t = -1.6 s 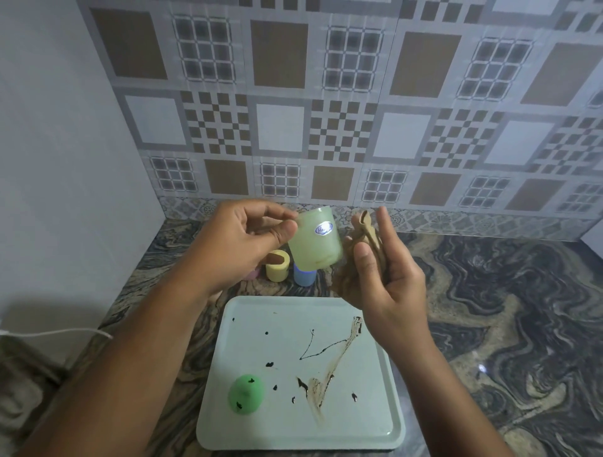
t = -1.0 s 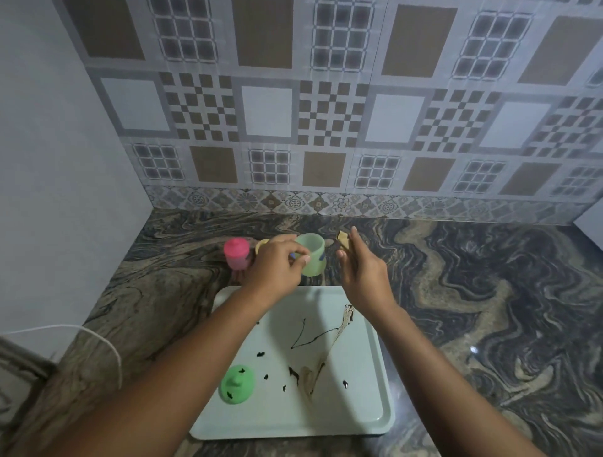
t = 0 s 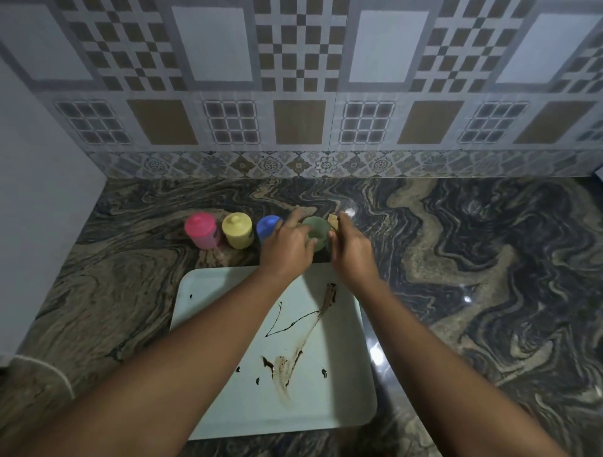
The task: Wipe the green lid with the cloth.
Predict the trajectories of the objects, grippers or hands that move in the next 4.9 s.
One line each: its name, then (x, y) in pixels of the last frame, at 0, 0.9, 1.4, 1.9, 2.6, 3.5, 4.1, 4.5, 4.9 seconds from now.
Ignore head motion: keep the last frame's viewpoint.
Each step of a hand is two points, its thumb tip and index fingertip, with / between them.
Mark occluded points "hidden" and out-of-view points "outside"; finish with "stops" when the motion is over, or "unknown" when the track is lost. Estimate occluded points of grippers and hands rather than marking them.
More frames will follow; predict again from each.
green lid with knob: hidden (187, 407) (187, 412) (172, 425) (148, 417) (105, 425) (106, 424) (100, 422) (118, 415)
tan cloth: (333, 222) (221, 367) (222, 375) (231, 369) (213, 345) (212, 324) (212, 324) (215, 319) (221, 321)
left hand: (311, 240)/(308, 232) (204, 388)/(206, 368) (200, 384)/(203, 374) (191, 380)/(204, 347) (186, 378)/(187, 324) (184, 350)/(203, 345) (167, 341)/(196, 346) (175, 347)/(197, 343) (178, 342)/(210, 329)
right hand: (331, 233)/(338, 216) (225, 389)/(231, 350) (226, 388)/(230, 361) (230, 377)/(234, 346) (228, 366)/(219, 339) (229, 334)/(220, 318) (227, 336)/(220, 320) (229, 332)/(227, 314) (233, 333)/(231, 316)

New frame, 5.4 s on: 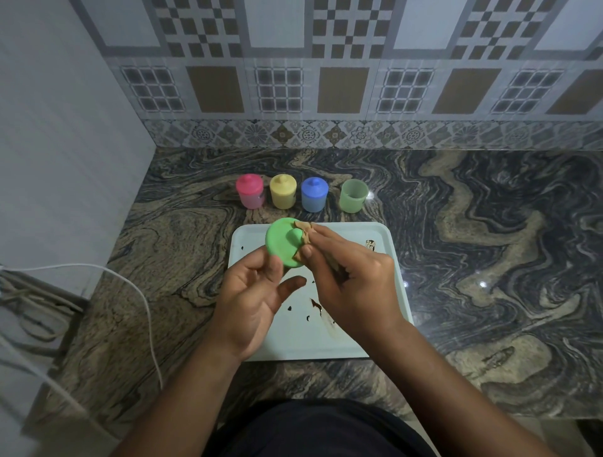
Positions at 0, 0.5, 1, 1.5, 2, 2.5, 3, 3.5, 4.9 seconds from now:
tan cloth: (304, 236) (307, 245) (303, 239) (308, 239) (313, 243) (312, 246) (326, 230) (307, 243) (325, 257)
left hand: (279, 242)/(297, 235) (268, 243)/(300, 237) (258, 234)/(294, 231) (266, 239)/(296, 239) (275, 247)/(290, 240) (275, 246)/(290, 241) (284, 247)/(299, 239) (280, 249)/(296, 244) (286, 247)/(303, 244)
right hand: (315, 247)/(314, 230) (310, 257)/(312, 228) (308, 256)/(307, 238) (313, 246)/(309, 228) (323, 235)/(317, 216) (313, 248)/(323, 218) (324, 241)/(340, 231) (306, 251)/(328, 242) (309, 251)/(308, 228)

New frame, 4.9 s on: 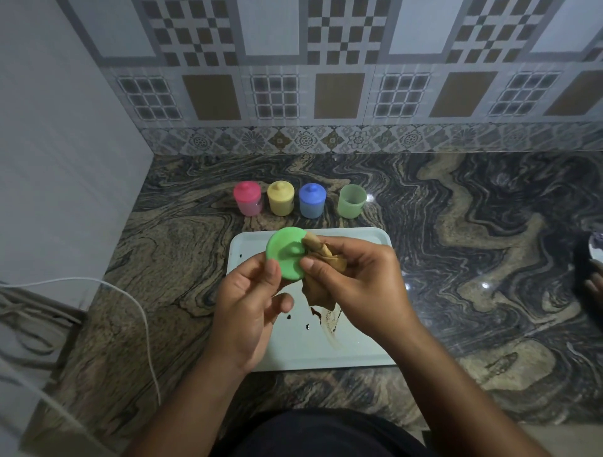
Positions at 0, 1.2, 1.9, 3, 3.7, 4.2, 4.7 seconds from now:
green lid with knob: (289, 253) (288, 257) (290, 257) (299, 253) (295, 258) (294, 259) (300, 266)
left hand: (281, 259)/(299, 256) (274, 254)/(292, 257) (266, 242)/(299, 244) (293, 257)/(316, 253) (277, 252)/(300, 257) (272, 248)/(300, 252) (290, 267)/(301, 251)
right hand: (305, 262)/(304, 239) (311, 262)/(299, 245) (308, 265)/(301, 246) (322, 255)/(310, 237) (321, 254)/(308, 239) (326, 247)/(312, 229) (325, 244)/(320, 224)

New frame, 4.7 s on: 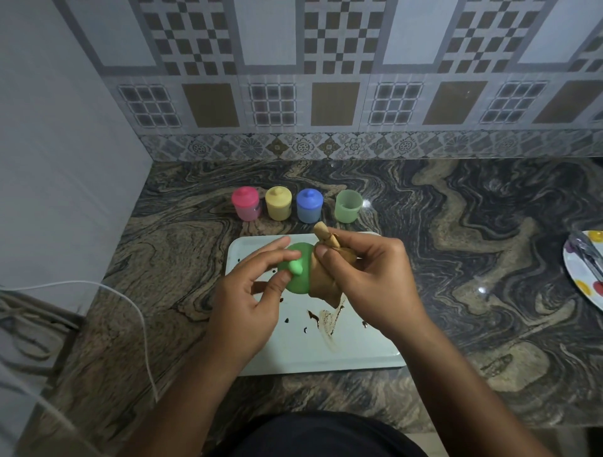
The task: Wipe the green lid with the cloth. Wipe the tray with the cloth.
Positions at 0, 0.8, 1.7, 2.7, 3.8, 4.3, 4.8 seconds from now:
green lid with knob: (298, 268) (314, 219) (349, 200) stops
tan cloth: (326, 269) (376, 210) (390, 202) (382, 218) (282, 244) (302, 258) (311, 255)
left hand: (288, 269)/(299, 253) (311, 220)/(308, 214) (358, 191)/(352, 182) (358, 195)/(363, 185) (262, 201)/(271, 207) (288, 244)/(289, 222) (290, 241)/(288, 235)
right hand: (322, 247)/(317, 227) (360, 236)/(350, 211) (373, 212)/(372, 199) (372, 210)/(389, 205) (322, 184)/(289, 223) (323, 240)/(324, 220) (325, 245)/(328, 239)

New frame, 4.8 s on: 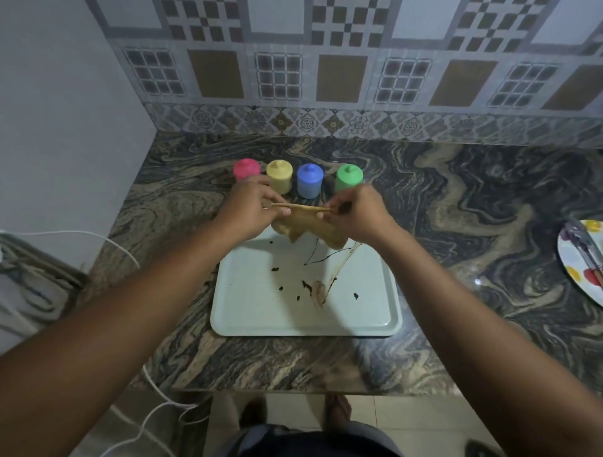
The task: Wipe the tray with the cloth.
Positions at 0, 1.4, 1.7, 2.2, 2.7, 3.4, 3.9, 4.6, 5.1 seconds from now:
tan cloth: (307, 224) (312, 239) (270, 244) (336, 260) (324, 283) (348, 246) (348, 241) (288, 269) (273, 279)
left hand: (287, 210)/(286, 204) (230, 250)/(223, 226) (225, 252)/(224, 229) stops
right hand: (322, 215)/(325, 209) (305, 238)/(328, 223) (266, 243)/(284, 223) (326, 261)/(351, 244) (315, 286)/(337, 261) (343, 245)/(366, 232) (346, 241)/(361, 227) (281, 277)/(298, 245) (261, 284)/(288, 253)

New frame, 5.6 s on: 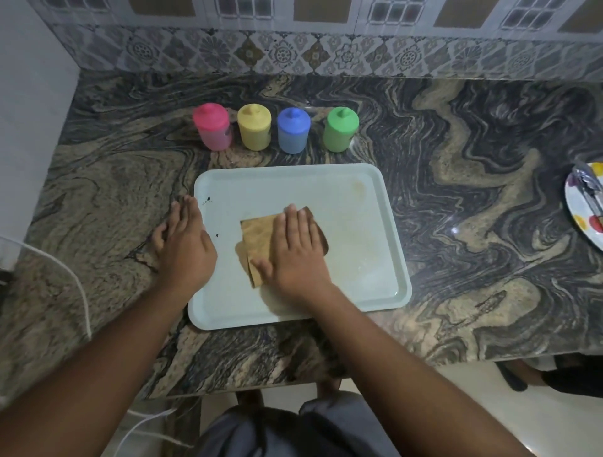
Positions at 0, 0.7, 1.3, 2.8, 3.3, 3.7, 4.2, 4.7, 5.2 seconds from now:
tan cloth: (273, 245) (339, 206) (335, 190) (270, 234) (285, 257) (274, 259) (220, 224) (204, 211) (211, 233)
left hand: (199, 233)/(192, 202) (201, 233)/(192, 203) (201, 234)/(193, 203) (196, 226)/(192, 207) (195, 224)/(190, 204) (196, 227)/(188, 201) (186, 239)/(191, 220) (190, 248)/(188, 223) (194, 245)/(188, 220)
right hand: (260, 250)/(291, 213) (333, 214)/(355, 198) (324, 199)/(351, 178) (267, 250)/(282, 212) (285, 276)/(296, 231) (274, 277)/(286, 230) (223, 247)/(228, 219) (207, 232)/(209, 209) (218, 252)/(213, 226)

